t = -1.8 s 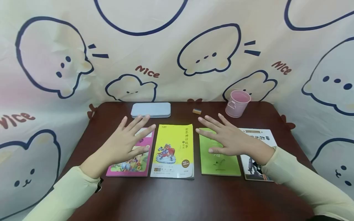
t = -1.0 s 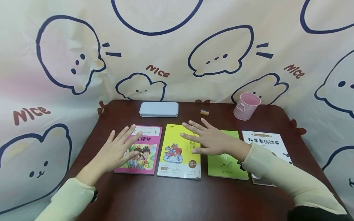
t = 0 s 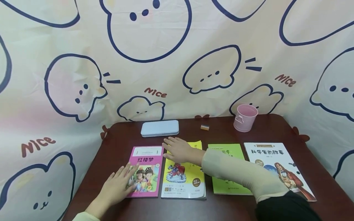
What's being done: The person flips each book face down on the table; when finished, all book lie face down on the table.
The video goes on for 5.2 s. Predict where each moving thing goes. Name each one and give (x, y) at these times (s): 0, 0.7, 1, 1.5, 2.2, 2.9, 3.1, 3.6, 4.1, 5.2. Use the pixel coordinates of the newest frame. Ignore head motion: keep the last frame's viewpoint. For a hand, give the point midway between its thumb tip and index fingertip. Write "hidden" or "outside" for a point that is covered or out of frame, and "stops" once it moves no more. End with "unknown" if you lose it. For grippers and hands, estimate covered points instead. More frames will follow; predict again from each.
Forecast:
pink book: (144, 171) (144, 171) (144, 171) (144, 171) (144, 171) (144, 171) (144, 171) (143, 169) (137, 165) (135, 162)
left hand: (133, 175) (130, 179) (128, 181) (125, 188) (123, 190) (125, 188) (125, 188) (121, 185) (114, 177) (125, 172)
right hand: (159, 150) (157, 149) (156, 150) (153, 151) (155, 150) (156, 152) (155, 153) (155, 152) (153, 148) (144, 131)

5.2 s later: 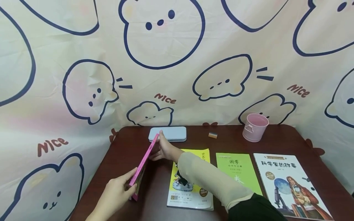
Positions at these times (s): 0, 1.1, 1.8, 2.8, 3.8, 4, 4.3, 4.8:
pink book: (144, 167) (150, 174) stops
left hand: (133, 177) (160, 189) (161, 192) (162, 194) (173, 186) (173, 185) (171, 183) (171, 183)
right hand: (152, 136) (164, 154) (160, 152) (159, 156) (189, 148) (191, 152) (193, 154) (192, 150)

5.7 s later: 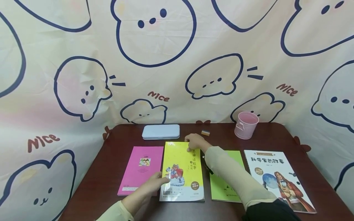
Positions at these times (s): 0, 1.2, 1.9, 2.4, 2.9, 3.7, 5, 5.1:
yellow book: (183, 170) (182, 169) (177, 166) (173, 162) (171, 159) (177, 160) (180, 166) (180, 166)
left hand: (163, 177) (163, 183) (157, 176) (154, 171) (155, 166) (172, 170) (190, 183) (189, 183)
right hand: (184, 147) (182, 146) (184, 147) (181, 144) (176, 143) (176, 132) (191, 145) (191, 146)

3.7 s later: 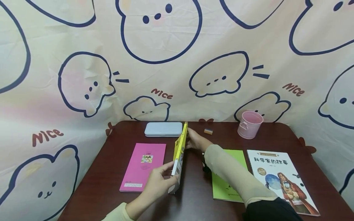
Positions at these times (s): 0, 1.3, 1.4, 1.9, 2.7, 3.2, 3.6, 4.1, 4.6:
yellow book: (179, 158) (182, 164) (182, 164) (185, 167) stops
left hand: (174, 168) (192, 181) (191, 182) (190, 188) (181, 190) (180, 190) (180, 190) (181, 191) (200, 184)
right hand: (178, 130) (194, 144) (193, 144) (191, 145) (191, 145) (191, 145) (191, 144) (191, 145) (204, 143)

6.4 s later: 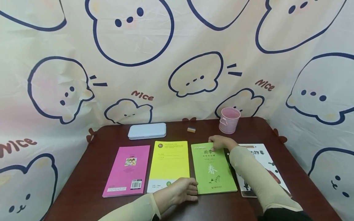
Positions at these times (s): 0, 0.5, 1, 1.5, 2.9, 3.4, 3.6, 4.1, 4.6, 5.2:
green book: (212, 167) (213, 166) (210, 166) (205, 165) (203, 157) (212, 157) (212, 157) (209, 162) (209, 164) (211, 164)
left hand: (193, 184) (193, 183) (195, 183) (189, 176) (200, 168) (216, 174) (218, 177) (220, 177) (220, 179) (206, 181)
right hand: (208, 148) (209, 147) (206, 147) (206, 146) (201, 132) unknown

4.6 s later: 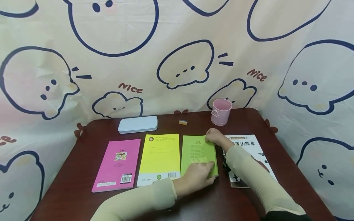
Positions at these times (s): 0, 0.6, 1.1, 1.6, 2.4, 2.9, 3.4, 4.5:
left hand: (209, 173) (196, 174) (196, 175) (206, 174) (226, 183) (234, 175) (230, 167) (230, 165)
right hand: (204, 139) (205, 138) (204, 138) (213, 132) (236, 135) (243, 138) stops

